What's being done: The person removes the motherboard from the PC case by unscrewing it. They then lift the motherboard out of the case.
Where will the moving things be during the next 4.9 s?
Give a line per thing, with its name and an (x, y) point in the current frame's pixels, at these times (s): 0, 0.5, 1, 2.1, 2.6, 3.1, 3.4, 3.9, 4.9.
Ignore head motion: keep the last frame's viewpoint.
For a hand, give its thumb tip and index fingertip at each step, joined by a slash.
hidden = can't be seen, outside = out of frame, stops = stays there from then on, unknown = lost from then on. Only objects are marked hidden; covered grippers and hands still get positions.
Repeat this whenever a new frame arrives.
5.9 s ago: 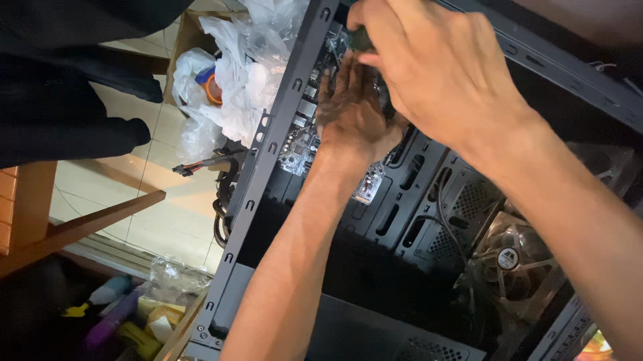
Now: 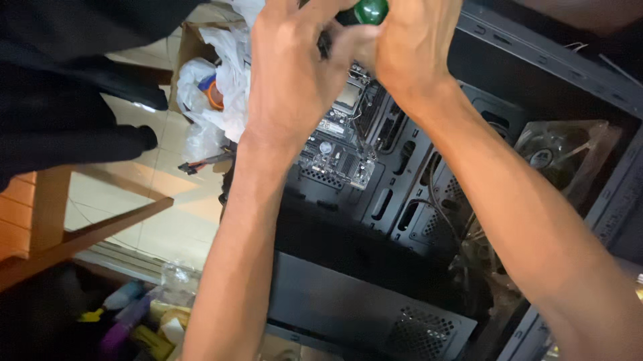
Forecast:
green and black screwdriver: (369, 11) (364, 26) hidden (336, 42) (343, 44) (350, 46) (335, 33) (342, 33) (356, 33)
left hand: (380, 24)/(358, 9) (348, 32)/(376, 11) (332, 65)/(362, 30) (354, 80)/(363, 28) (317, 86)/(364, 30) (343, 54)/(355, 19) (353, 68)/(364, 12) (316, 94)/(360, 15) (337, 62)/(354, 37)

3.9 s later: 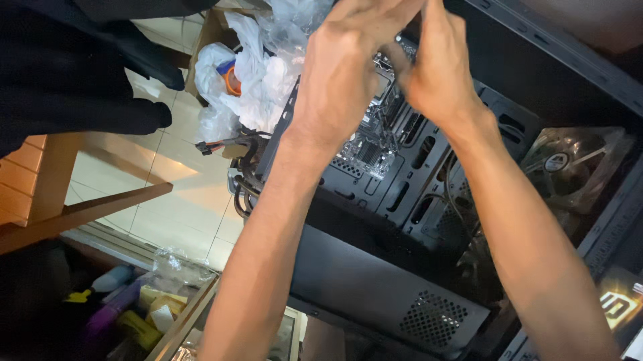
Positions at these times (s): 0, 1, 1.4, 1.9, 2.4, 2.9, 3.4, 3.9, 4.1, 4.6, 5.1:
green and black screwdriver: (396, 17) (410, 18) (407, 11) (560, 58) (564, 78) (599, 70) (609, 65) (595, 70) (590, 74) (593, 66) (637, 80)
left hand: (360, 76)/outside (388, 44)/(412, 20) (364, 10)/outside (376, 28)/outside (354, 87)/(364, 31) (360, 71)/(356, 75) (361, 73)/(353, 74) (390, 77)/(396, 57) (407, 121)/(382, 73) (373, 93)/(374, 36) (359, 87)/(390, 29)
right hand: (381, 42)/outside (381, 46)/outside (382, 38)/outside (533, 63)/(616, 42) (538, 89)/(609, 72) (566, 84)/(641, 65) (598, 79)/outside (616, 82)/outside (607, 81)/outside (589, 79)/outside (631, 93)/outside

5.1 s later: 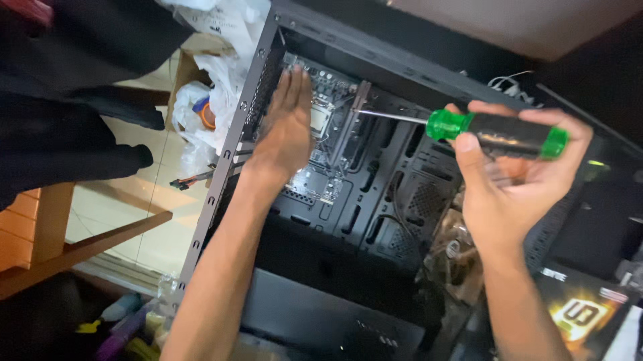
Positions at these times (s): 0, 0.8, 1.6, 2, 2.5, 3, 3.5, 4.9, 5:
green and black screwdriver: (470, 128) outside outside outside (414, 237) (379, 232) (374, 232) (328, 225) (324, 224)
left hand: (286, 129)/(308, 74) outside (553, 323)/(558, 306) (623, 338)/(622, 309) (351, 245)/(321, 208) (346, 240)/(324, 200) (357, 263)/(327, 207) (312, 239)/(310, 225) (310, 224)/(312, 208)
right hand: (469, 140)/(531, 129) outside outside outside (411, 247)/(432, 233) (379, 244)/(397, 235) (369, 246)/(391, 234) (320, 231)/(330, 213) (321, 238)/(326, 220)

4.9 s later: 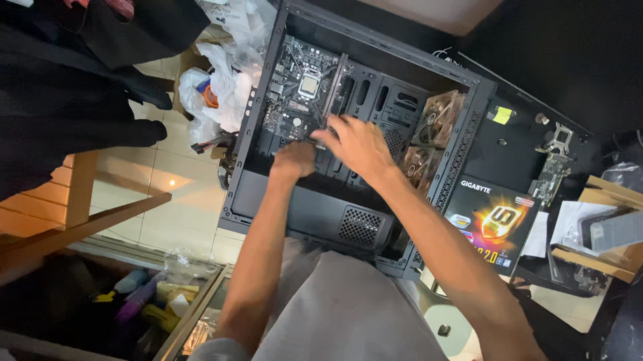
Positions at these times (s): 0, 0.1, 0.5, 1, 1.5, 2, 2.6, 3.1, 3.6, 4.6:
green and black screwdriver: (325, 137) (323, 136) (326, 146) (329, 147) (332, 146) (334, 145) (338, 152) (341, 155) (345, 151) (389, 149)
left hand: (310, 172)/(307, 164) (308, 159)/(309, 149) (312, 154)/(316, 147) (321, 148)/(321, 146) (328, 147)/(323, 141) (328, 137)/(324, 141) (325, 130)/(323, 139) (330, 127)/(320, 130) (330, 131)/(325, 134) (321, 142)/(318, 145)
right hand: (321, 141)/(326, 131) (322, 145)/(324, 135) (319, 153)/(323, 144) (329, 153)/(324, 145) (330, 142)/(329, 137) (329, 148)/(334, 142) (338, 158)/(335, 146) (343, 168)/(339, 156) (349, 169)/(343, 161) (392, 163)/(395, 158)

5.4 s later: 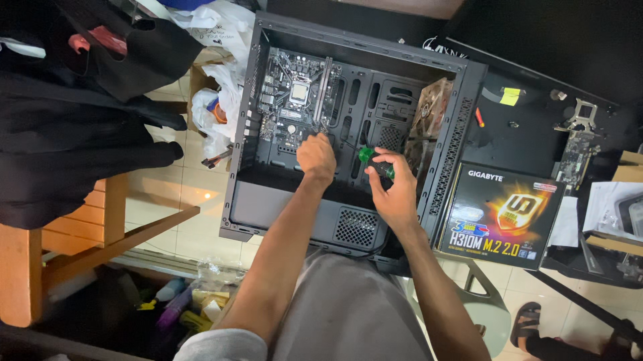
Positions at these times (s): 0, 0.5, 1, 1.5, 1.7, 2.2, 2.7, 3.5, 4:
green and black screwdriver: (370, 156) (366, 155) (370, 156) (375, 156) (372, 151) (374, 148) (376, 148) (580, 158) (595, 232)
left hand: (324, 149)/(321, 151) (325, 147)/(322, 150) (327, 159)/(327, 152) (322, 148)/(321, 153) (312, 153)/(314, 157) (326, 160)/(332, 157) (332, 161)/(329, 161) (492, 167)/(497, 167) (484, 207)/(482, 207)
right hand: (374, 171)/(377, 164) (373, 169)/(375, 162) (376, 168)/(379, 162) (380, 167)/(384, 162) (380, 163)/(383, 158) (383, 158)/(386, 151) (386, 157)/(387, 151) (606, 170)/(623, 167) (615, 245)/(625, 247)

